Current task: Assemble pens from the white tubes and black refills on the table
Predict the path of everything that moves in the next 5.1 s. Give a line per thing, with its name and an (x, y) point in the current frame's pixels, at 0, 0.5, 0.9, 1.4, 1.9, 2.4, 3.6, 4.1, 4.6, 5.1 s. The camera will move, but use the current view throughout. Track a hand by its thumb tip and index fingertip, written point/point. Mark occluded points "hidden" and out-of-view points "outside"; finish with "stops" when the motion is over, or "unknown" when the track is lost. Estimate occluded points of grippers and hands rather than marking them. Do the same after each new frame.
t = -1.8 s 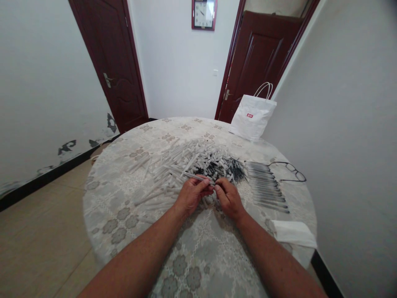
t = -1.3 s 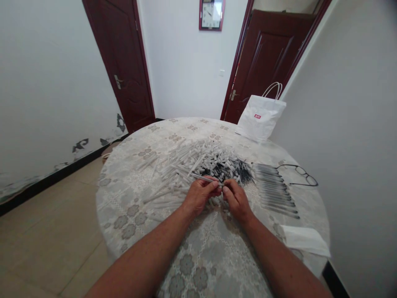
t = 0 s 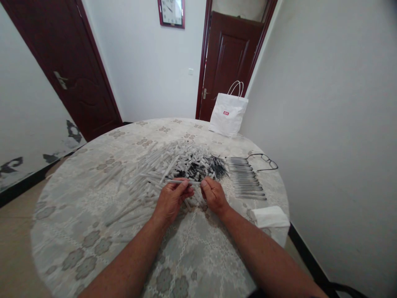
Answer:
right hand: (203, 182)/(204, 193) (203, 182)/(205, 194) (204, 182)/(205, 193) (204, 181)/(205, 194) (204, 182)/(203, 191) (206, 180)/(204, 191) (204, 181)/(203, 187) (206, 178)/(204, 190) (203, 181)/(204, 192) (200, 185)/(200, 182)

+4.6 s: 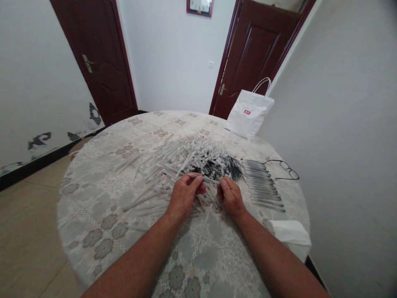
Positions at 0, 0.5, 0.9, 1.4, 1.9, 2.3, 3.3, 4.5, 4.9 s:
white pen tube: (204, 179) (204, 180) (205, 181) (226, 182) (233, 184) (234, 180) (220, 183) (222, 184) (234, 185)
left hand: (203, 176)/(202, 177) (204, 178)/(203, 178) (202, 177)/(201, 181) (191, 173)/(193, 167) (193, 169)/(193, 171) (211, 171)/(209, 168) (210, 176)/(206, 176) (212, 178)/(209, 178) (219, 187)/(217, 187)
right hand: (222, 181)/(221, 192) (219, 185)/(218, 182) (214, 189)/(211, 187) (237, 187)/(236, 188) (244, 189)/(243, 191) (245, 188)/(243, 189) (234, 195)/(233, 194) (233, 192)/(231, 195) (246, 190)/(245, 191)

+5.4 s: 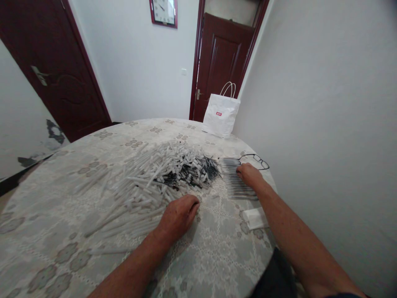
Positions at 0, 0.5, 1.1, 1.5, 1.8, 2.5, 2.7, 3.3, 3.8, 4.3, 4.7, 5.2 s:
white pen tube: hidden hidden hidden (191, 202) (196, 195) (176, 185) (176, 185) (176, 185) (177, 186) (177, 187) (182, 189) (193, 202)
black pen refill: hidden hidden hidden hidden hidden hidden hidden (206, 176) (199, 181) (192, 188) (195, 191) (201, 194)
left hand: (197, 206)/(199, 208) (192, 201)/(193, 202) (179, 190)/(182, 188) (182, 190)/(185, 189) (186, 192)/(188, 190) (184, 185)/(184, 186) (183, 186)/(183, 186) (182, 185)/(183, 187) (182, 185)/(183, 188) (184, 185)/(186, 189) (183, 184)/(187, 188) (195, 200)/(199, 207)
right hand: (238, 174)/(239, 174) (236, 173)/(234, 172) (211, 195)/(211, 193) (198, 203)/(201, 202) (208, 198)/(209, 197) (212, 183)/(209, 179) (216, 182)/(213, 175) (213, 181)/(209, 177) (205, 186)/(201, 184) (200, 192)/(194, 191) (193, 208)/(185, 205) (208, 182)/(205, 180)

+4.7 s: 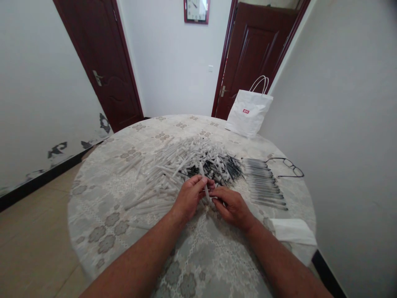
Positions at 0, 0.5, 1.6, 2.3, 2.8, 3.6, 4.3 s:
white pen tube: (205, 183) (216, 197) (195, 173) stops
black pen refill: (218, 187) (223, 191) (230, 180) (230, 176) (227, 177) hidden hidden
left hand: (208, 178)/(211, 182) (220, 195)/(223, 203) (198, 172)/(198, 172) (199, 173)/(198, 174) (200, 173)/(198, 174) (201, 176)/(199, 178) (199, 175)/(197, 178)
right hand: (216, 203)/(208, 198) (233, 180)/(228, 177) (251, 175)/(250, 176) (251, 175)/(252, 175) (245, 181)/(247, 180) (226, 187)/(224, 186) (222, 187)/(222, 188)

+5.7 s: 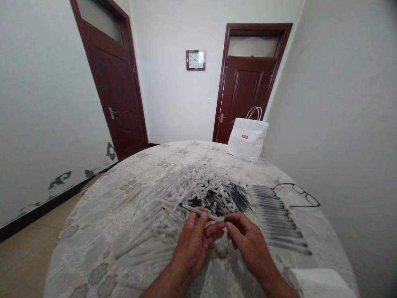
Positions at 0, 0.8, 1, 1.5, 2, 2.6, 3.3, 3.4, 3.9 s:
white pen tube: (203, 214) (205, 215) (205, 214) (207, 215) (208, 216) (209, 217) stops
left hand: (208, 212)/(204, 214) (210, 214)/(207, 215) (210, 213)/(207, 214) (212, 215)/(209, 215) (213, 215)/(210, 215) (215, 217)/(212, 216) stops
right hand: (226, 223)/(225, 221) (226, 226)/(225, 223) (227, 227)/(226, 221) (229, 226)/(226, 222) (230, 226)/(228, 218) (231, 227)/(229, 225) (232, 227)/(230, 228) stops

